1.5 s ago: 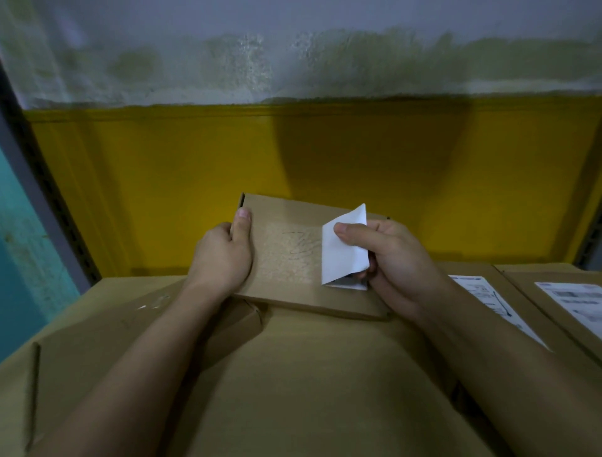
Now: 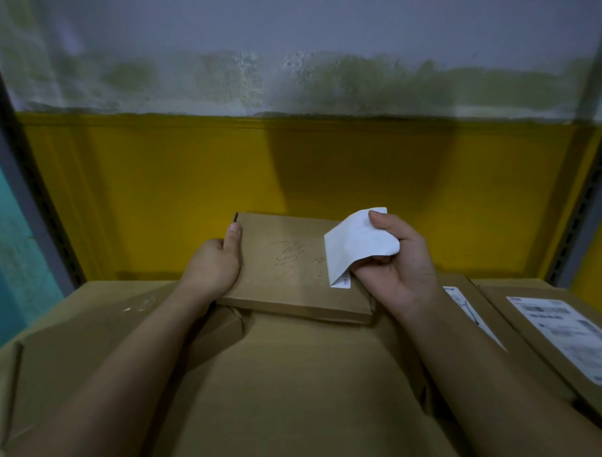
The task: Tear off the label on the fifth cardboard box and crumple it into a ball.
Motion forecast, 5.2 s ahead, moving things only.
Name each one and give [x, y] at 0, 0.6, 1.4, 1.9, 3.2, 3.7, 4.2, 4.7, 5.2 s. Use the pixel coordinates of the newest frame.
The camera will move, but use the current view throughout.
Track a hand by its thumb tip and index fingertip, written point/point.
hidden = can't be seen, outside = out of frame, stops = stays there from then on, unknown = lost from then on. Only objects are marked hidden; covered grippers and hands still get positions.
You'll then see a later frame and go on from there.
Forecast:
flat cardboard box with pen scribbles: [301, 267] [289, 261] [284, 257] [282, 253] stops
white adhesive label: [356, 243] [340, 255] [330, 247] [317, 243] [331, 223] [332, 224] [336, 225] [325, 229] [313, 223]
left hand: [234, 217]/[237, 253] [222, 215]/[226, 244] [214, 215]/[221, 243] [211, 214]/[222, 244] [209, 215]/[220, 249] [210, 216]/[219, 251] [209, 215]/[216, 253] [203, 218]/[209, 248] [208, 218]/[214, 243]
right hand: [364, 215]/[367, 220] [350, 235]/[346, 236] [356, 229]/[352, 202] [315, 257]/[326, 246] [341, 238]/[353, 257] [341, 241]/[353, 260] [345, 239]/[352, 254] [338, 234]/[335, 244] [311, 261]/[327, 259]

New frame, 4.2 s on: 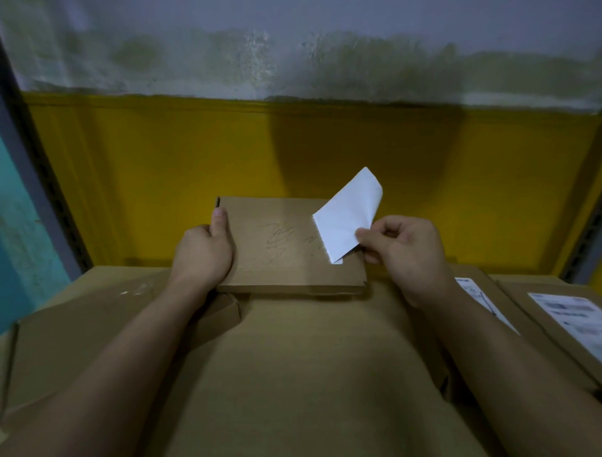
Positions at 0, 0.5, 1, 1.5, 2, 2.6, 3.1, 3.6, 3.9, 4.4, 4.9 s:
flat cardboard box with pen scribbles: [288, 245] [287, 241] [288, 242] [293, 244] [297, 247] [300, 253] [303, 260] [307, 261] [304, 256] [287, 256] [290, 251]
white adhesive label: [348, 215] [336, 218] [325, 212] [336, 219] [340, 219] [337, 221] [342, 226] [349, 223] [359, 222] [435, 193] [369, 206]
left hand: [218, 202]/[224, 241] [211, 204]/[216, 236] [217, 204]/[222, 231] [221, 204]/[230, 237] [225, 204]/[234, 235] [232, 206]/[236, 234] [243, 206]/[242, 234] [247, 205]/[245, 233] [256, 203]/[247, 215] [250, 214]/[234, 217] [226, 203]/[222, 225]
right hand: [357, 230]/[364, 245] [351, 224]/[346, 234] [321, 251]/[338, 250] [339, 232]/[353, 251] [348, 231]/[363, 247] [355, 226]/[366, 231] [364, 223]/[368, 230] [376, 212]/[381, 223] [383, 208]/[386, 218] [466, 185]/[454, 195] [385, 195]/[379, 204]

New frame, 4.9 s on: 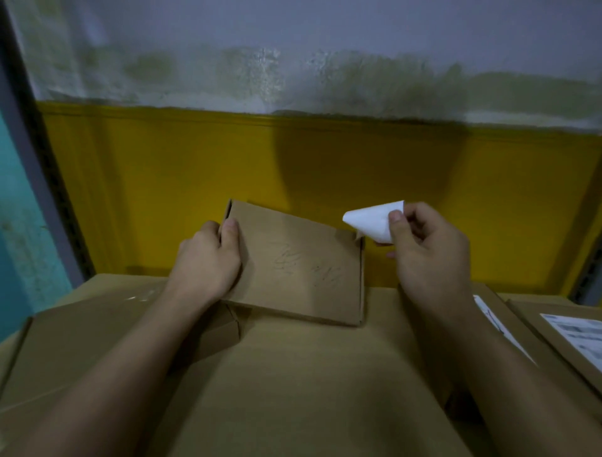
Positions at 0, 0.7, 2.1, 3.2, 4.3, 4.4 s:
flat cardboard box with pen scribbles: [294, 264] [279, 298] stops
white adhesive label: [375, 221] [324, 247] [306, 233] hidden outside outside
left hand: [231, 215]/[227, 236] [255, 223]/[243, 238] [275, 219]/[269, 220] outside unknown
right hand: [392, 211]/[386, 220] [346, 243]/[332, 239] [332, 236]/[329, 236] unknown

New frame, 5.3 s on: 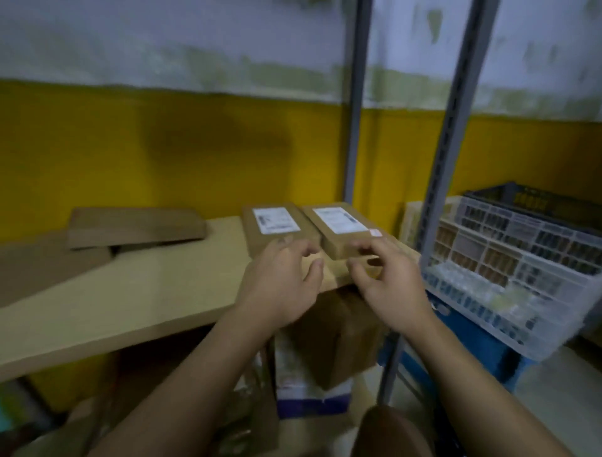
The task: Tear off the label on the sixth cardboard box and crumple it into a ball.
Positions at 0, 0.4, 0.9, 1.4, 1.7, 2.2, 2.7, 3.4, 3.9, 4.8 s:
flat cardboard box with pen scribbles: [137, 227] [137, 227] [137, 227] [142, 222] [89, 207] [6, 243] [9, 252] stops
flat cardboard box with label marked 8-1: [279, 229] [279, 229] [263, 230] [242, 235] [229, 238] [195, 251] [199, 251] [221, 263] [195, 269] [200, 269]
left hand: [321, 256]/[318, 247] [163, 243]/[149, 224] [119, 245]/[104, 209] [112, 234]/[118, 208] [69, 218]/[62, 196] [17, 257]/outside [167, 260]/[157, 242] [196, 222]/[188, 221] [183, 216]/[176, 217] [162, 222]/[173, 211]
right hand: [349, 260]/[348, 246] [261, 233]/[262, 221] [214, 239]/[229, 231] [210, 255]/[226, 234] [208, 261]/[212, 235] [183, 280]/[180, 256] [206, 241]/[216, 219] [221, 212]/[221, 208] [207, 212]/[195, 214] [196, 215]/[194, 208]

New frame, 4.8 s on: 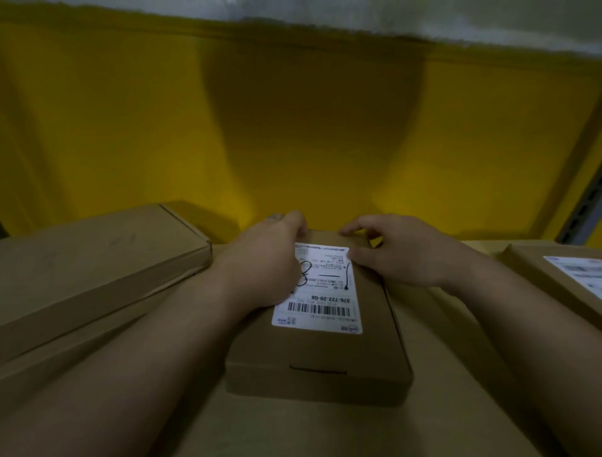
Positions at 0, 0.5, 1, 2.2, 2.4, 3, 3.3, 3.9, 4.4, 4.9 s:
flat cardboard box with label marked 8-1: [318, 309] [312, 325] [309, 326] [309, 329] [311, 329] [318, 331] [315, 333] [311, 337] stops
left hand: [291, 248]/[307, 230] [328, 253]/[337, 234] [311, 252]/[334, 246] [304, 251]/[333, 246] [305, 254]/[328, 248] [300, 257]/[330, 248] [301, 258]/[326, 253] [307, 256]/[331, 250] [306, 257]/[331, 252] [308, 262]/[319, 265]
right hand: [344, 245]/[336, 228] [354, 239]/[326, 231] [350, 243]/[325, 236] [332, 237]/[323, 239] [327, 237]/[321, 239] [334, 240]/[327, 250] [333, 238]/[319, 244] [335, 238]/[326, 247] [334, 239]/[331, 248] [333, 237]/[318, 239]

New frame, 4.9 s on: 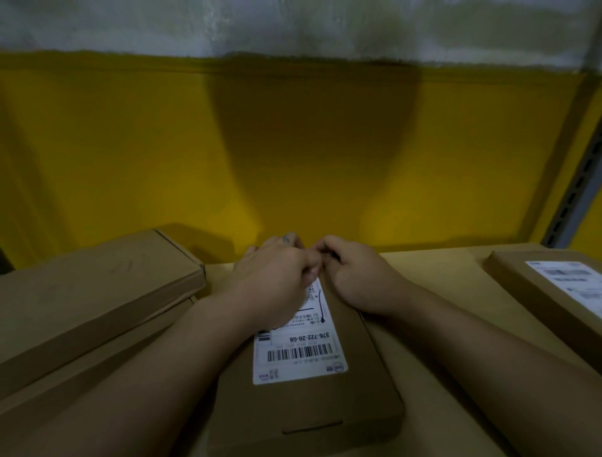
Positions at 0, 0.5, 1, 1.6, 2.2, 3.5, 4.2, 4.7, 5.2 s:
flat cardboard box with label marked 8-1: [301, 352] [301, 352] [296, 352] [296, 353] [296, 354] [297, 351] [289, 348] [278, 346] [277, 343]
left hand: [298, 277]/[308, 280] [300, 260]/[320, 267] [296, 262]/[314, 269] [294, 266]/[316, 269] [288, 264]/[322, 267] [289, 263]/[314, 264] [307, 262]/[317, 268] [315, 269]/[309, 271] [314, 267]/[311, 262]
right hand: [321, 252]/[307, 254] [321, 251]/[306, 255] [324, 252]/[308, 249] [321, 256]/[316, 263] [319, 251]/[306, 253] [324, 253]/[309, 256] [318, 256]/[319, 270] [320, 263]/[314, 266] [321, 259]/[310, 262]

